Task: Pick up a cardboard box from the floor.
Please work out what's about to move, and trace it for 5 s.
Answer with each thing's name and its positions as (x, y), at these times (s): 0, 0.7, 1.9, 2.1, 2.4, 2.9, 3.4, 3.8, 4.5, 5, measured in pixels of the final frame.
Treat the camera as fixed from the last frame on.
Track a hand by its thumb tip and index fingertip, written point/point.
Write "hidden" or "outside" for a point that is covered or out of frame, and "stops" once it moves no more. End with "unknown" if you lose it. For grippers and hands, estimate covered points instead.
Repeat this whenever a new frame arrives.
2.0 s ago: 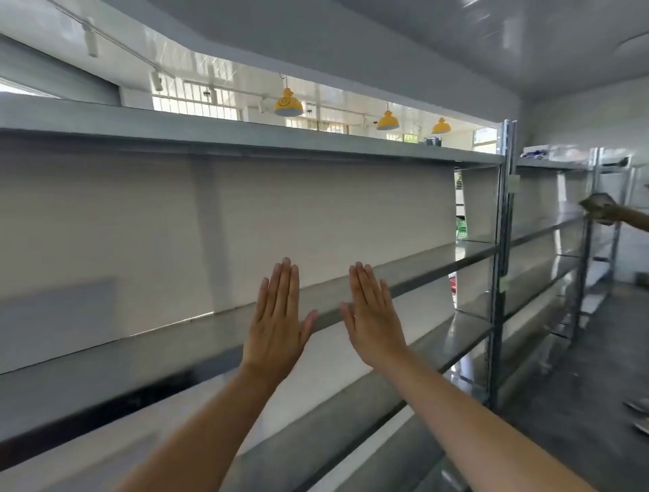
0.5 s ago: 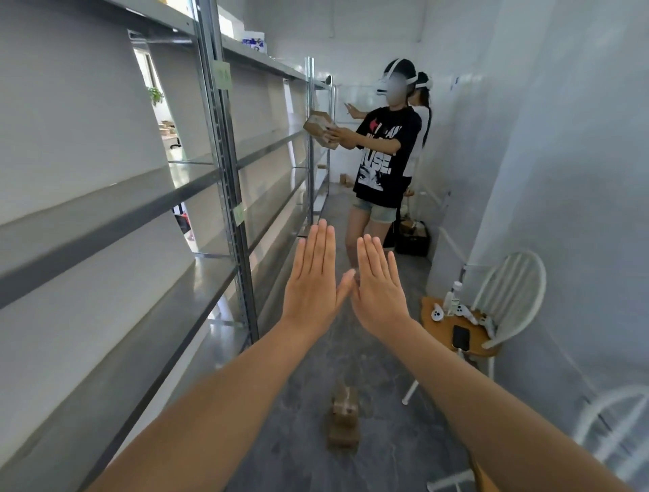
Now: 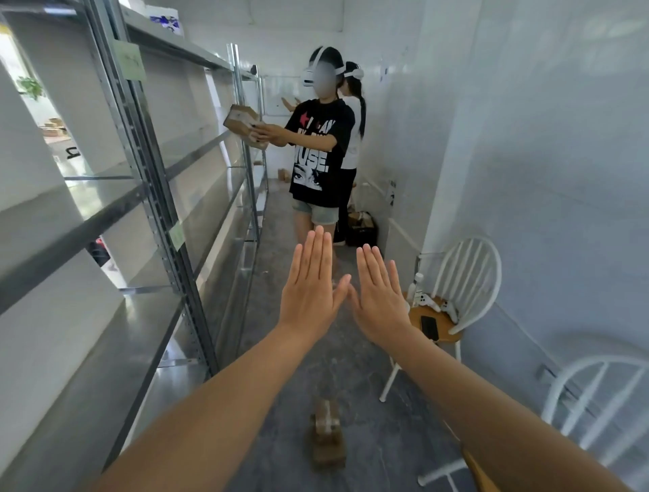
small taped cardboard box with green note: (327, 419) (327, 419) (327, 419) (327, 419) (327, 419) (327, 419) (327, 419) (327, 419) (330, 420) (332, 392)
left hand: (345, 274)/(322, 235) (360, 250)/(342, 225) (330, 267)/(314, 255) (325, 274)/(311, 263) (324, 289)/(311, 281) (322, 332)/(312, 328) (325, 375)/(318, 377) (322, 399)/(318, 402) (317, 418)/(322, 426) (317, 396)/(323, 403)
right hand: (349, 282)/(362, 249) (360, 255)/(360, 232) (333, 272)/(338, 259) (327, 278)/(333, 266) (327, 291)/(331, 281) (337, 326)/(339, 317) (341, 366)/(343, 360) (345, 400)/(348, 396) (334, 419)/(335, 426) (339, 388)/(339, 391)

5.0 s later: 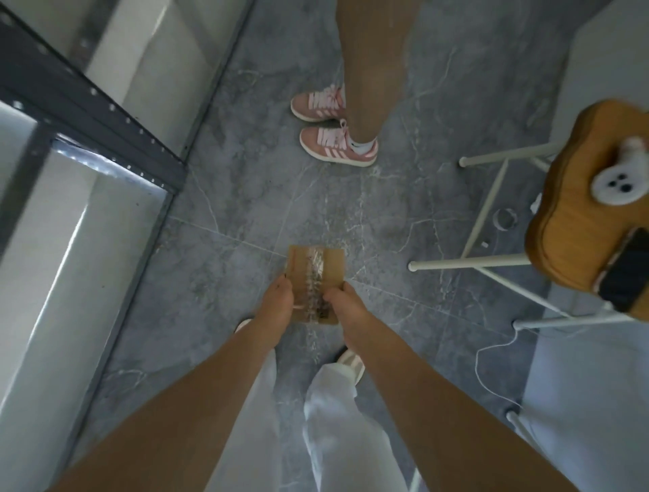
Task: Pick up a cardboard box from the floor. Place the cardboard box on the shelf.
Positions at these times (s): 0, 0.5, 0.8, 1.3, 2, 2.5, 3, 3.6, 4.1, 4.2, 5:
small taped cardboard box with green note: (315, 284) (304, 312) (262, 304) hidden hidden hidden hidden hidden hidden hidden hidden
left hand: (284, 277)/(296, 283) (228, 301)/(260, 289) (73, 303)/(175, 242) unknown
right hand: (328, 299)/(329, 290) (339, 353)/(333, 322) (362, 406)/(321, 322) unknown

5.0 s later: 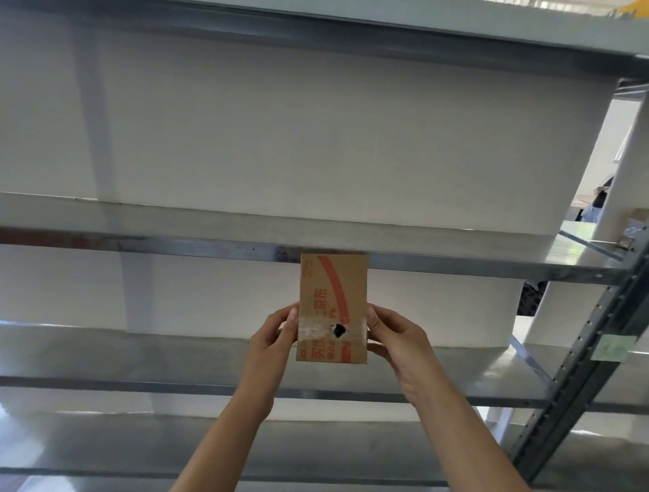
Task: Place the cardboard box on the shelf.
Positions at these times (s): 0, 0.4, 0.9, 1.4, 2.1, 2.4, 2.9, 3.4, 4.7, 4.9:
small taped cardboard box with green note: (333, 308) (337, 309) (328, 299) (334, 304) (334, 321) (326, 316) (326, 315) (339, 324) (329, 320) (328, 323)
left hand: (292, 312)/(306, 305) (300, 312)/(305, 297) (290, 307)/(303, 307) (294, 312)/(300, 300) (290, 308)/(303, 305) (285, 309)/(295, 311) (289, 314)/(291, 328) (301, 327)/(300, 300) (291, 330)/(298, 306) (286, 325)/(302, 308)
right hand: (364, 309)/(358, 306) (367, 305)/(354, 308) (360, 302)/(353, 293) (365, 313)/(351, 313) (368, 304)/(356, 319) (360, 306)/(345, 308) (361, 311)/(349, 306) (367, 314)/(365, 297) (364, 321)/(368, 272) (362, 333)/(365, 281)

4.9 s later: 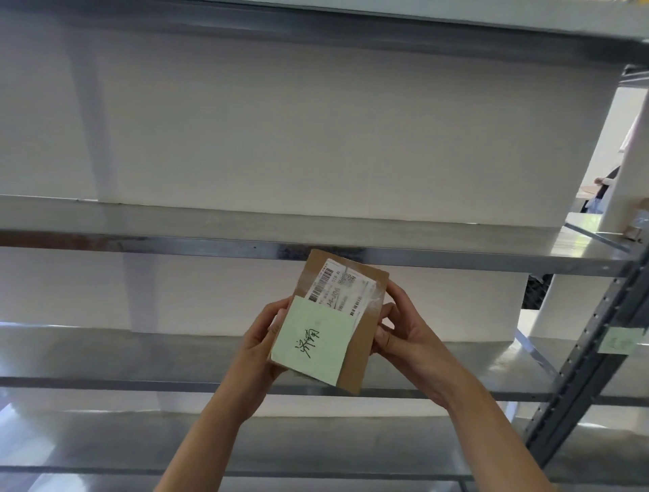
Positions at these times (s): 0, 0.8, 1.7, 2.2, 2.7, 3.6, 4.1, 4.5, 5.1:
small taped cardboard box with green note: (330, 321) (334, 308) (372, 341) (250, 396) outside outside outside outside outside
left hand: (287, 324)/(303, 306) (292, 330)/(274, 280) (290, 365)/(302, 335) (126, 462)/(173, 401) outside unknown
right hand: (364, 330)/(367, 277) (403, 294)/(380, 300) (452, 347)/(425, 308) (339, 366)/(301, 337) outside outside outside outside outside

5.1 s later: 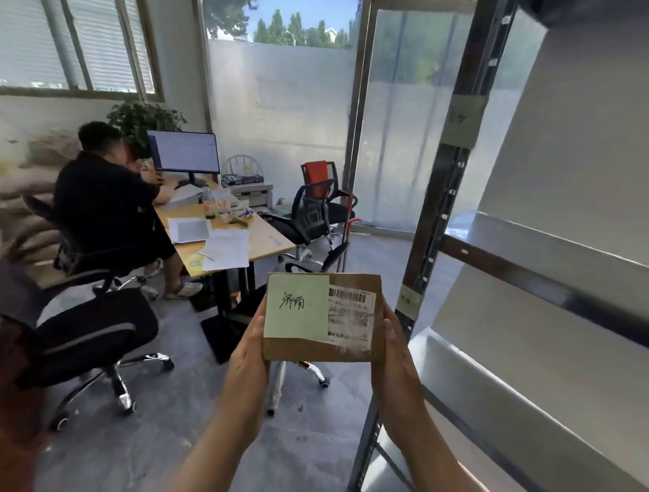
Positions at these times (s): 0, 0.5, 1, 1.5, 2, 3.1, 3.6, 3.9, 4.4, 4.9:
small taped cardboard box with green note: (323, 317) (331, 304) (376, 322) (398, 350) (395, 351) (435, 370) (466, 371) (462, 373) stops
left hand: (259, 317)/(277, 298) (286, 304)/(296, 284) (340, 314)/(353, 304) (364, 330)/(379, 330) (374, 344)/(380, 331) (405, 352)/(419, 344) (436, 351)/(452, 355) (438, 352)/(449, 361) (439, 357)/(455, 360) (445, 353)/(453, 345)
right hand: (384, 319)/(369, 293) (380, 309)/(371, 289) (415, 327)/(410, 315) (441, 350)/(431, 349) (380, 353)/(427, 351) (430, 374)/(470, 376) (468, 377)/(504, 384) (465, 376)/(498, 385) (464, 380)/(494, 388) (482, 377)/(492, 391)

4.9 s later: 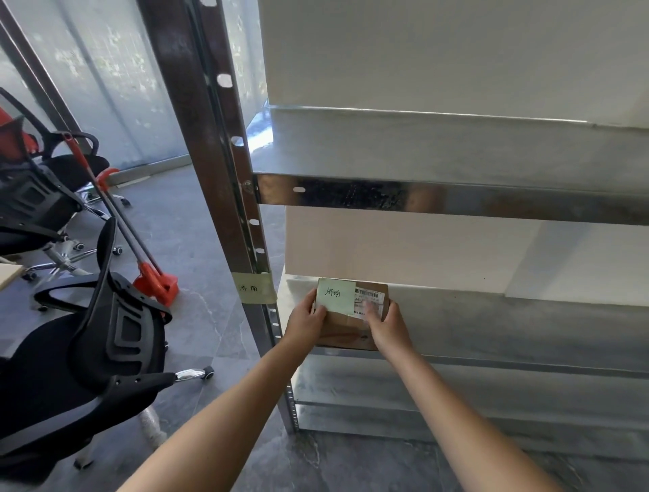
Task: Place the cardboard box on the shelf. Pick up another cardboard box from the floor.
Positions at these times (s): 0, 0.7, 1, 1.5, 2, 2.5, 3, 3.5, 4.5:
left hand: (321, 304)/(322, 287) (405, 358)/(400, 314) outside/(562, 426) outside unknown
right hand: (365, 304)/(375, 307) (461, 378)/(481, 358) outside unknown

